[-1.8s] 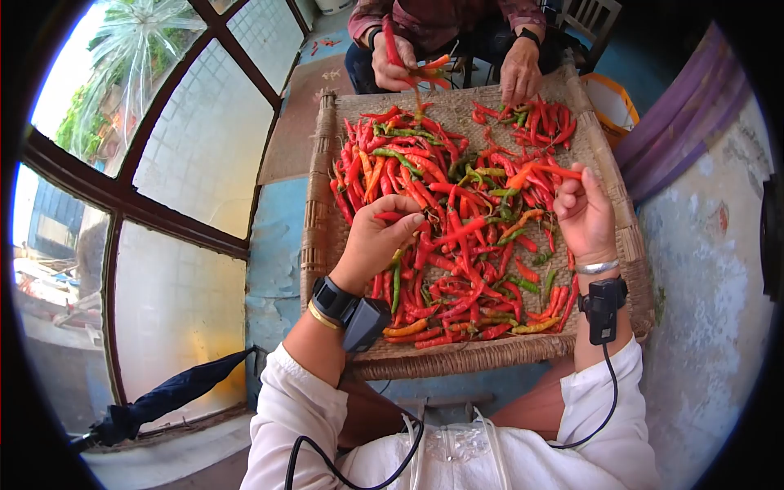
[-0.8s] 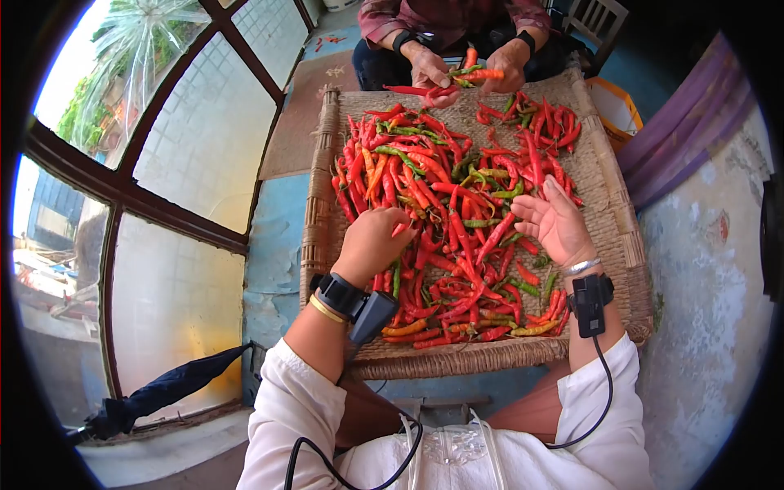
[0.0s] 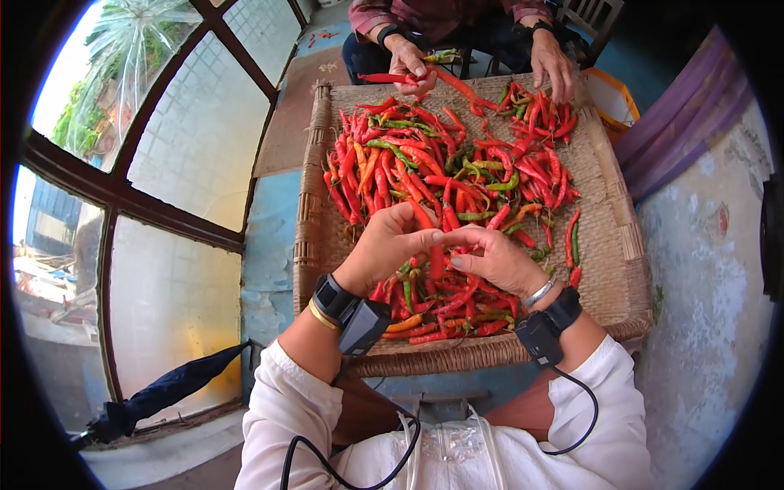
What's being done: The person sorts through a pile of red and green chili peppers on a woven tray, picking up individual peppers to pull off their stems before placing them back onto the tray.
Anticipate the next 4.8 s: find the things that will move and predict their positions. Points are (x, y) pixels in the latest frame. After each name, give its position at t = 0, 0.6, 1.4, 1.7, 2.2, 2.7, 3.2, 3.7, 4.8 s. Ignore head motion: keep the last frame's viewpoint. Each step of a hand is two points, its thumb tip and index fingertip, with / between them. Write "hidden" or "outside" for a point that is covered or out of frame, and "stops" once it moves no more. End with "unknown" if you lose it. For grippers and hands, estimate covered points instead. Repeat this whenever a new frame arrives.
red chili pepper: (436, 255) (503, 168) hidden hidden hidden hidden hidden hidden hidden
left hand: (440, 239)/(437, 232) (418, 223)/(418, 218) (449, 247)/(450, 229) (459, 255)/(453, 229) (452, 248)/(448, 235) (454, 257)/(456, 233) (448, 257)/(456, 248) (438, 286)/(451, 269) (452, 277)/(464, 255)
right hand: (453, 257)/(444, 240) (508, 196)/(497, 206) (460, 240)/(446, 233) (459, 237)/(455, 228) (528, 189)/(521, 190) (489, 258)/(476, 243) (501, 208)/(497, 204) (519, 195)/(506, 195) (531, 205)/(525, 204)

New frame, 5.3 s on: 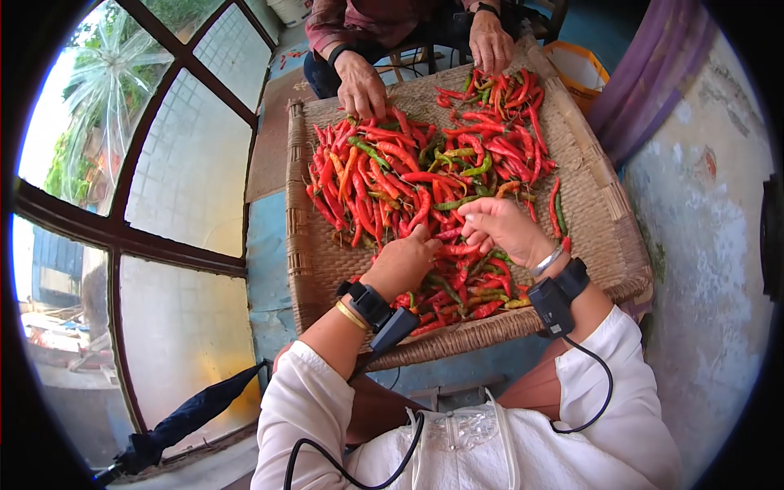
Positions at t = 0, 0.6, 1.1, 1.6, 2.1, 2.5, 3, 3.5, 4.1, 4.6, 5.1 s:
red chili pepper: (456, 250) (451, 237) (497, 160) (497, 160) hidden hidden hidden hidden hidden hidden hidden
dark green chili pepper: (445, 288) (445, 288) (442, 281) (452, 227) (493, 170) (493, 170) (493, 170) (493, 170) (493, 170) (493, 170) hidden
left hand: (431, 265)/(441, 243) (440, 249)/(437, 238) (418, 281)/(424, 265) (431, 246)/(430, 234) (424, 248)/(428, 233) (445, 252)/(448, 245) (404, 259)/(390, 255) (419, 262)/(401, 259) (454, 265)/(448, 232) (416, 252)/(420, 236) (414, 256)/(416, 240)
right hand: (469, 213)/(461, 213) (460, 236)/(454, 233) (480, 204)/(470, 188) (469, 226)/(460, 219) (482, 193)/(469, 194) (461, 225)/(461, 230) (514, 172)/(503, 178) (466, 214)/(456, 217) (451, 241)/(450, 247) (517, 170)/(509, 172) (471, 208)/(461, 209)

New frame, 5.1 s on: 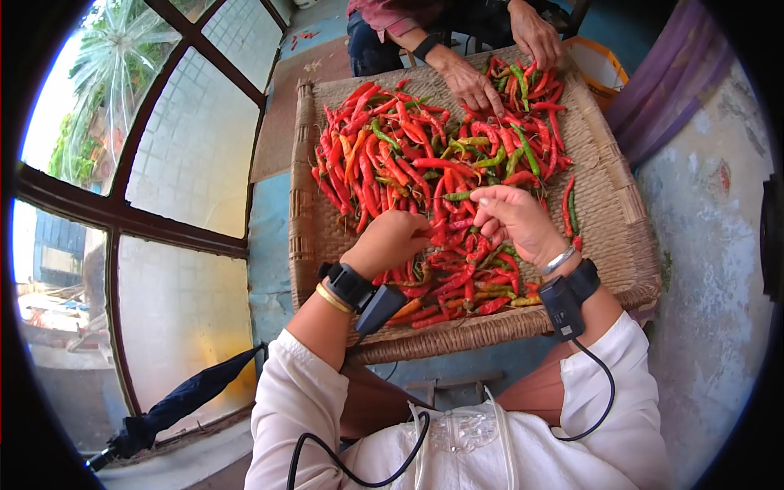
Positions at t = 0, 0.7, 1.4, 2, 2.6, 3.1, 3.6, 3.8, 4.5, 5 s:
long red chili pepper: (424, 233) (429, 210) hidden hidden hidden hidden hidden hidden hidden hidden
red chili pepper: hidden hidden (424, 236) (474, 241) (497, 151) (497, 151) (497, 151) (497, 151) hidden hidden
green-orange chili pepper: hidden hidden hidden hidden hidden (430, 210) (459, 212) (511, 150) hidden hidden
left hand: (421, 246)/(424, 230) (421, 205)/(424, 202) (420, 242)/(424, 223) (454, 261)/(461, 258) (393, 204)/(398, 175) (418, 222)/(417, 209) (432, 219)/(431, 201) (381, 188)/(369, 169) (374, 201)/(368, 173) (373, 203)/(372, 179)
right hand: (484, 200)/(473, 200) (467, 230)/(460, 230) (491, 193)/(478, 191) (474, 215)/(465, 208) (523, 172)/(511, 172) (479, 205)/(468, 206) (484, 202)/(480, 202) (535, 157)/(529, 158) (496, 192)/(485, 190) (487, 200)/(476, 200)

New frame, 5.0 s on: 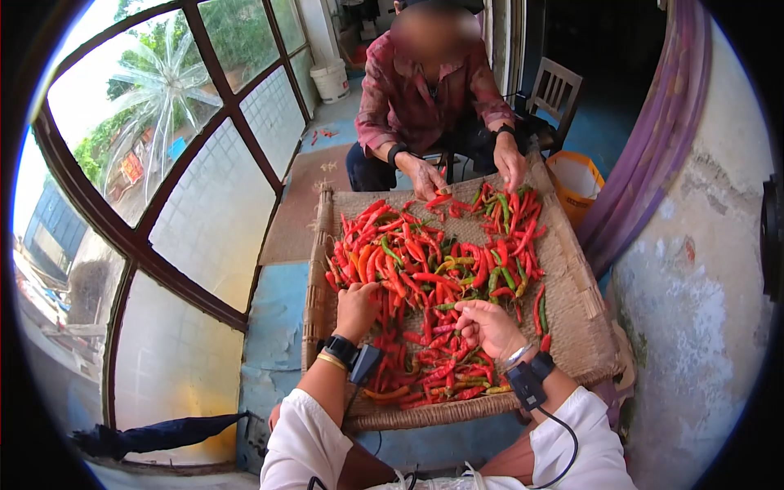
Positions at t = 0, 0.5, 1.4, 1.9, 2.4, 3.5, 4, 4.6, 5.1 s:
red chili pepper: hidden hidden (429, 321) (455, 314) hidden hidden hidden hidden hidden
left hand: (376, 305)/(378, 285) (370, 302)/(374, 293) (419, 324)/(420, 320) (435, 331)/(437, 332) (404, 313)/(406, 288) (443, 333)/(444, 319) (402, 321)/(401, 299) (421, 318)/(423, 309) (422, 328)/(422, 315)
right hand: (468, 307)/(459, 308) (466, 309)/(458, 309) (455, 316)/(447, 318) (475, 297)/(472, 299) (477, 296)/(469, 295) (468, 306)/(450, 312) (493, 285)/(480, 288) (464, 311)/(454, 310) (449, 324)/(445, 313)

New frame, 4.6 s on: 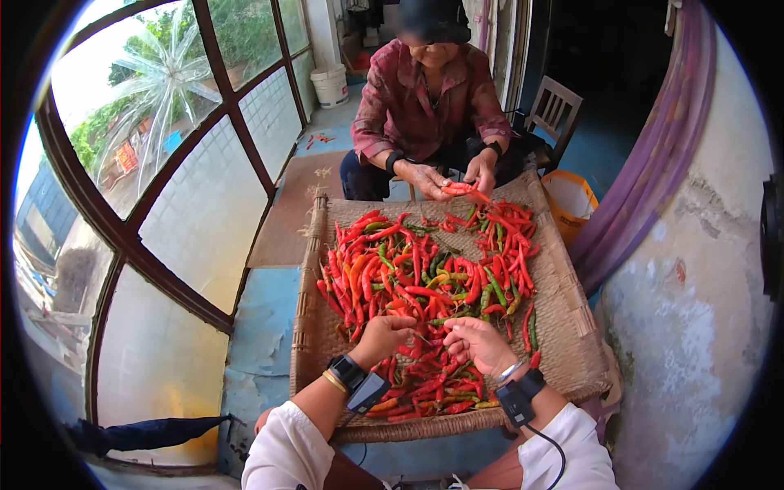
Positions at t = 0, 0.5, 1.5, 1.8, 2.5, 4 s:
long orange-red chili pepper: hidden (427, 343) (438, 349) (470, 292) hidden hidden
left hand: (413, 331)/(415, 323) (413, 342)/(414, 329) (434, 361)/(432, 352) (401, 329)/(400, 327) (417, 361)/(424, 347) (419, 354)/(418, 349)
right hand: (457, 327)/(447, 325) (442, 339)/(438, 328) (445, 338)/(445, 337) (508, 287)/(504, 286) (437, 353)/(432, 340) (455, 326)/(449, 322)

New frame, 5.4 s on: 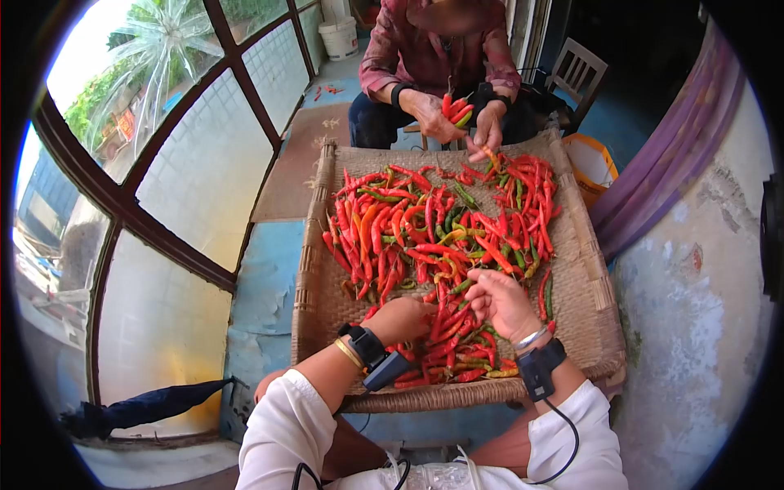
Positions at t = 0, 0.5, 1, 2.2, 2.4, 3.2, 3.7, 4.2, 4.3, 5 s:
red chili pepper: hidden (439, 327) (453, 302) hidden hidden hidden hidden hidden hidden hidden
curved orange chili pepper: (376, 225) (376, 225) (376, 225) (376, 225) (376, 225) (376, 225) (431, 252) (483, 262) (520, 238) (515, 226)
left hand: (427, 327)/(435, 309) (441, 341)/(433, 330) (445, 312)/(444, 306) (448, 296)/(454, 283) (452, 315)/(457, 305) (384, 269)/(375, 245) (443, 302)/(445, 287) (422, 284)/(423, 280) (406, 275)/(405, 258) (387, 288)/(392, 284)
right hand: (483, 275)/(472, 276) (446, 334)/(442, 324) (452, 315)/(446, 299) (457, 310)/(453, 305) (470, 293)/(463, 289) (489, 277)/(478, 274) (471, 287)/(459, 287) (521, 256)/(512, 258) (536, 250)/(527, 251) (477, 285)/(465, 285)

